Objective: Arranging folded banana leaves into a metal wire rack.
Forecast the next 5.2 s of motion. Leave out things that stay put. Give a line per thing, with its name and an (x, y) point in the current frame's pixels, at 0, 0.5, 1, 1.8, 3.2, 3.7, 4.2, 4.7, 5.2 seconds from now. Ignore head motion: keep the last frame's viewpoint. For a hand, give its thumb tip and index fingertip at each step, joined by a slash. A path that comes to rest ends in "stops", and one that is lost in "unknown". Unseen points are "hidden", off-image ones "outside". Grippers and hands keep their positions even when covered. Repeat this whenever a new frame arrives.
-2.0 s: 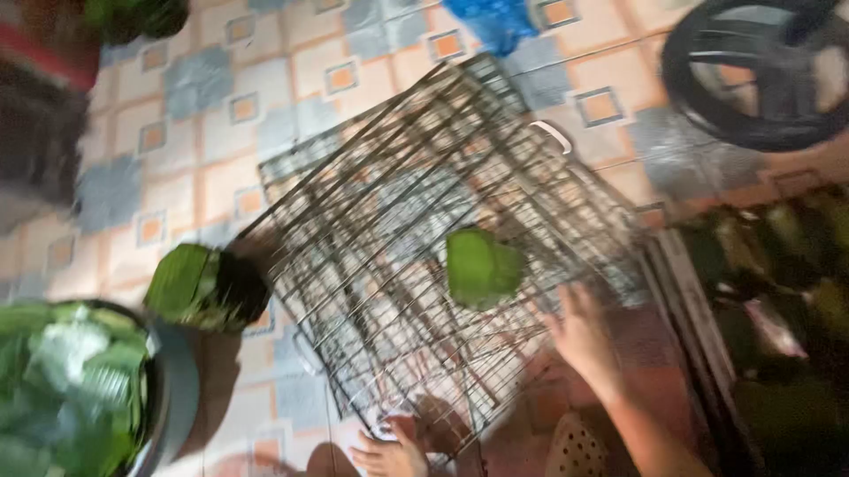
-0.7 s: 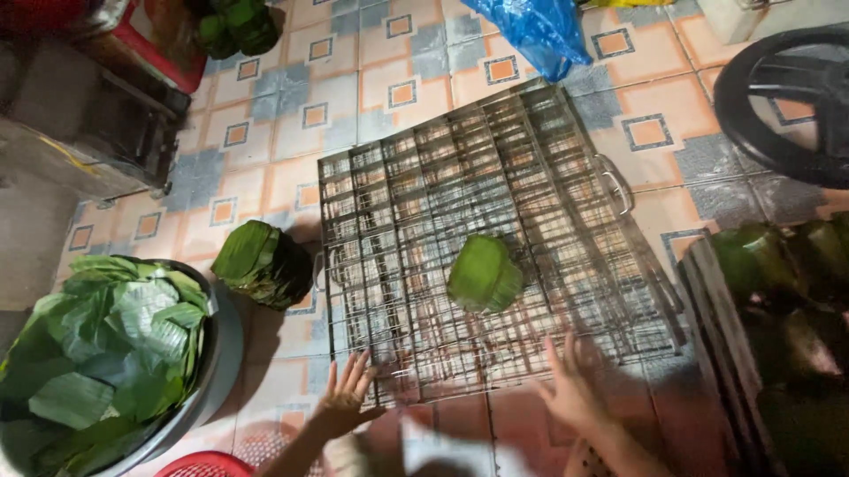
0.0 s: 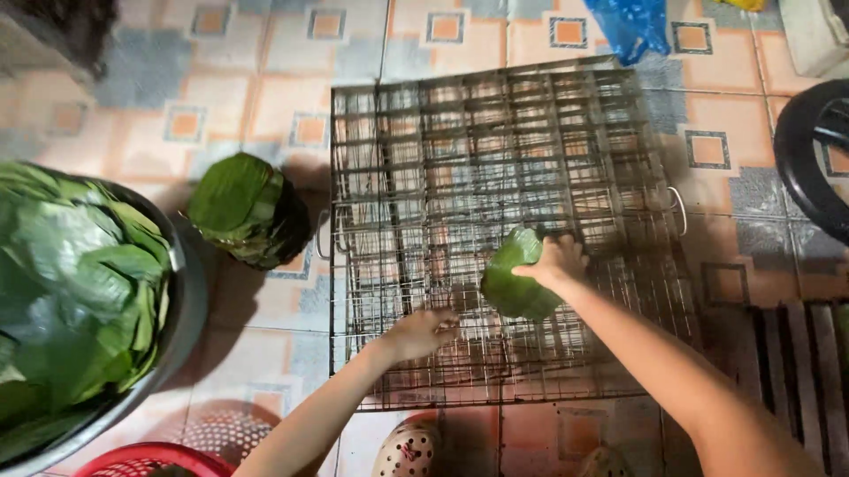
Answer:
thin stack of banana leaves: (523, 276) (487, 279) (462, 307) (462, 307) (459, 316) (464, 316) (455, 306) stops
green banana leaf piece: hidden hidden (441, 222) (407, 205) (416, 198) stops
green banana leaf piece: hidden hidden hidden hidden hidden (444, 276) (411, 235) (399, 229) (405, 235)
left hand: (464, 334)/(459, 316) (459, 293)/(467, 263) (424, 233)/(422, 211) (374, 212)/(378, 195) (438, 301)/(442, 279) (447, 307)/(442, 280) (403, 254)/(398, 229) (441, 245)/(442, 234) (401, 240)/(400, 237)
right hand: (515, 274)/(552, 243) (506, 252)/(509, 246) (465, 206)/(467, 200) (444, 206)/(434, 203) (471, 296)/(466, 284) (479, 298)/(479, 290) (445, 241)/(452, 244) (441, 236)/(443, 232) (432, 240)/(414, 240)

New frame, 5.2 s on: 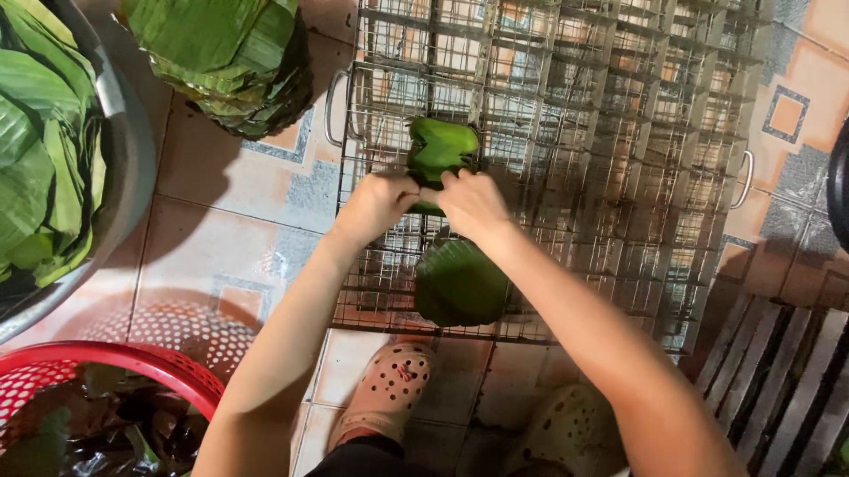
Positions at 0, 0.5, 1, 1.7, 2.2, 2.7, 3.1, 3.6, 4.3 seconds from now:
thin stack of banana leaves: (460, 282) (453, 281) (465, 266) (465, 266) (465, 266) (465, 266) (465, 266) (486, 277) (474, 333)
green banana leaf piece: (427, 197) (448, 189) (441, 189) stops
green banana leaf piece: hidden hidden (504, 284) (364, 179) (362, 169) (359, 176) (374, 179) stops
left hand: (415, 197)/(415, 193) (414, 199)/(423, 182) (465, 300)/(458, 260) (342, 167)/(334, 139) (379, 195)/(389, 177) (339, 177)/(340, 166) (340, 184)/(348, 179) (470, 267)/(490, 233) (458, 254)/(491, 298)
right hand: (449, 200)/(424, 193) (461, 278)/(480, 250) (503, 294)/(518, 272) (388, 179)/(393, 174) (402, 187)/(399, 183) (382, 181)/(349, 171) (486, 222)/(497, 207) (487, 275)/(510, 252) (490, 304)/(502, 307)

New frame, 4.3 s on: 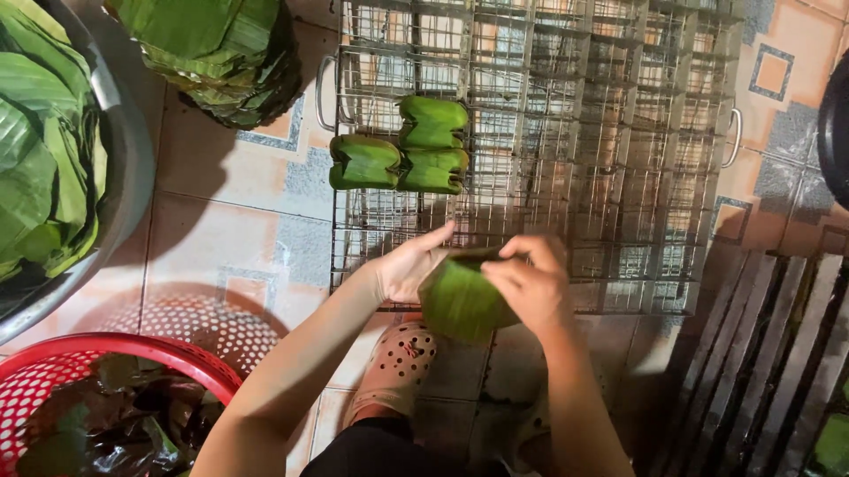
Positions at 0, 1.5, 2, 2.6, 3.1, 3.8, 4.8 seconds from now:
thin stack of banana leaves: (468, 297) (407, 205) (408, 209) (410, 209) (420, 203) stops
thick stack of banana leaves: hidden hidden hidden hidden (202, 16) (111, 1) (506, 230)
left hand: (449, 222)/(485, 265) (444, 226)/(457, 196) (359, 208)/(359, 194) (385, 214)/(392, 206) (267, 43)/outside (120, 19)/outside (219, 33)/(137, 18)
right hand: (483, 270)/(495, 271) (451, 211)/(456, 205) (451, 212)/(431, 207) (432, 210)/(401, 204) (443, 213)/(407, 208) (446, 215)/(403, 206) (528, 252)/(518, 221)

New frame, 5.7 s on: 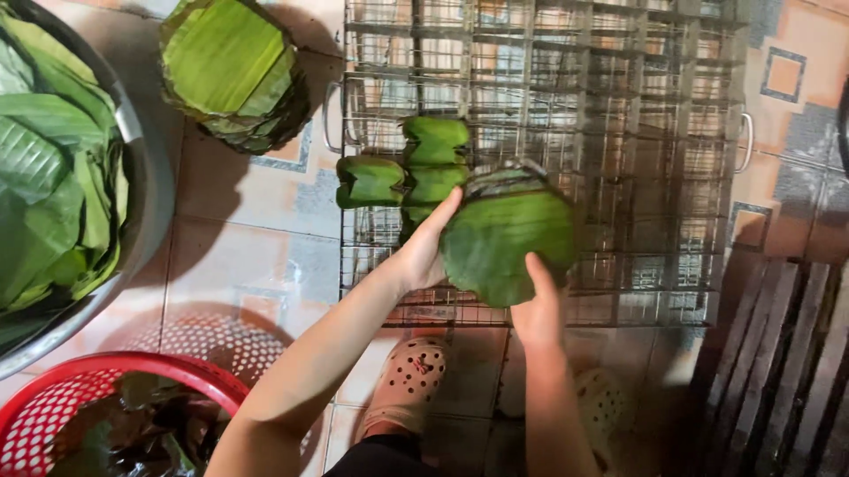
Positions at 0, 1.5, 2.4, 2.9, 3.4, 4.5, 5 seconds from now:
thick stack of banana leaves: (507, 238) (619, 258) stops
green banana leaf piece: hidden (618, 268) (411, 275) (413, 276) (427, 276) (459, 269) (444, 270)
left hand: (453, 191)/(497, 209) (479, 279)/(480, 250) (451, 282)/(459, 269) (381, 282)/(383, 258) (405, 283)/(406, 267) (452, 280)/(452, 273) (509, 334)/(516, 295)
right hand: (534, 257)/(534, 235) (636, 283)/(644, 273) (457, 275)/(461, 272) (460, 274)/(433, 270) (456, 279)/(418, 274) (602, 267)/(619, 249) (573, 265)/(571, 255)

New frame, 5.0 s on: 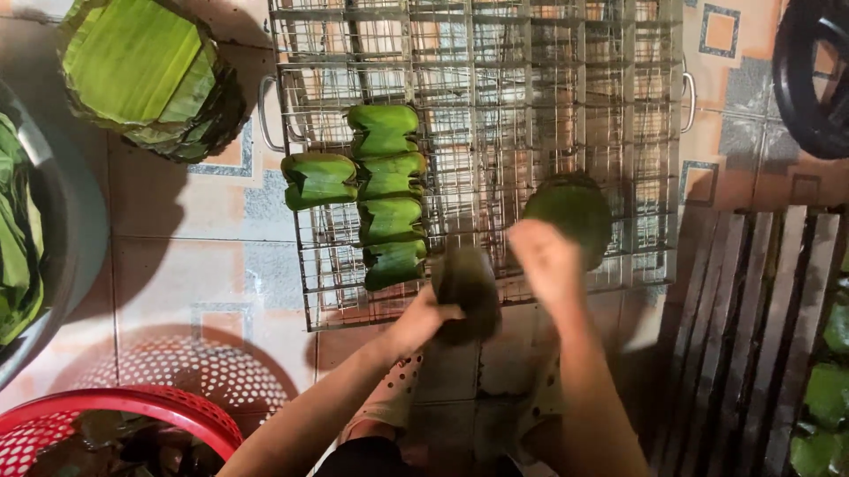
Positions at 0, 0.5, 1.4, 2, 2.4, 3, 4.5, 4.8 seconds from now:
green banana leaf piece: (394, 264) (394, 264) (394, 264) (394, 264) (394, 264) (394, 264) (387, 292) (417, 290)
dark banana leaf piece: (464, 294) (454, 309) (419, 309) (447, 327) (447, 327) (447, 327) (498, 282) (451, 279)
green banana leaf piece: hidden (563, 224) (456, 289) (452, 245) (431, 194) (438, 212) (450, 205) (450, 205)
left hand: (460, 316)/(463, 275) (453, 313)/(462, 305) (402, 262)/(447, 270) (430, 262)/(430, 243) (455, 227)/(465, 199) (407, 221)/(412, 204) (360, 275)/(344, 258) (411, 274)/(403, 256)
right hand: (513, 237)/(510, 228) (567, 228)/(600, 212) (459, 289)/(485, 229) (464, 223)/(467, 209) (459, 211)/(466, 207) (461, 216)/(425, 210) (500, 299)/(501, 275) (451, 269)/(420, 262)

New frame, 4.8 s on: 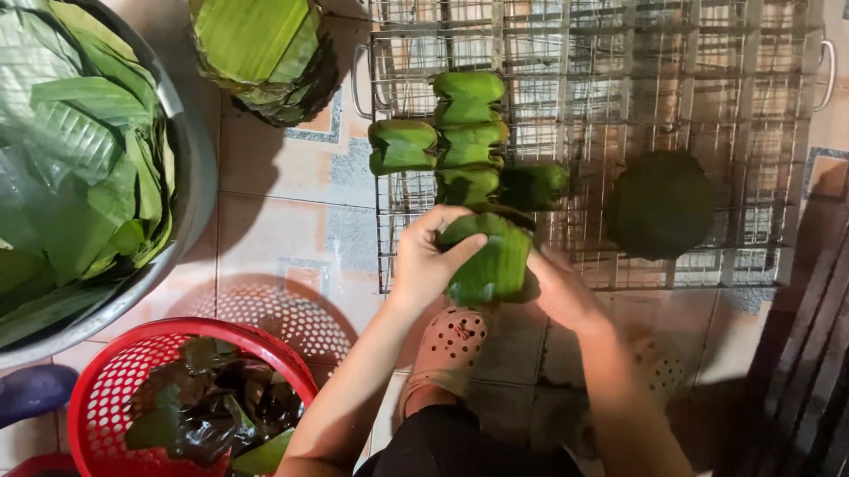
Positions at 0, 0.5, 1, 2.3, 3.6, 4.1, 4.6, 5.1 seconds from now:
green banana leaf piece: (486, 258) (474, 266) (437, 227) (456, 220) (420, 229) stops
green banana leaf piece: hidden hidden hidden hidden (356, 178) (362, 182) (364, 179) (387, 176)
left hand: (482, 242)/(475, 223) (465, 297)/(462, 233) (472, 248)/(477, 210) (421, 238)/(433, 225) (373, 188)/(373, 145) (385, 198)/(392, 176) (352, 182)/(349, 166) (389, 183)/(387, 168)
right hand: (522, 241)/(490, 233) (485, 252)/(473, 235) (484, 225)/(486, 224) (508, 234)/(493, 222) (396, 185)/(403, 175) (403, 182)/(402, 182) (391, 188)/(365, 177) (632, 201)/(678, 188)

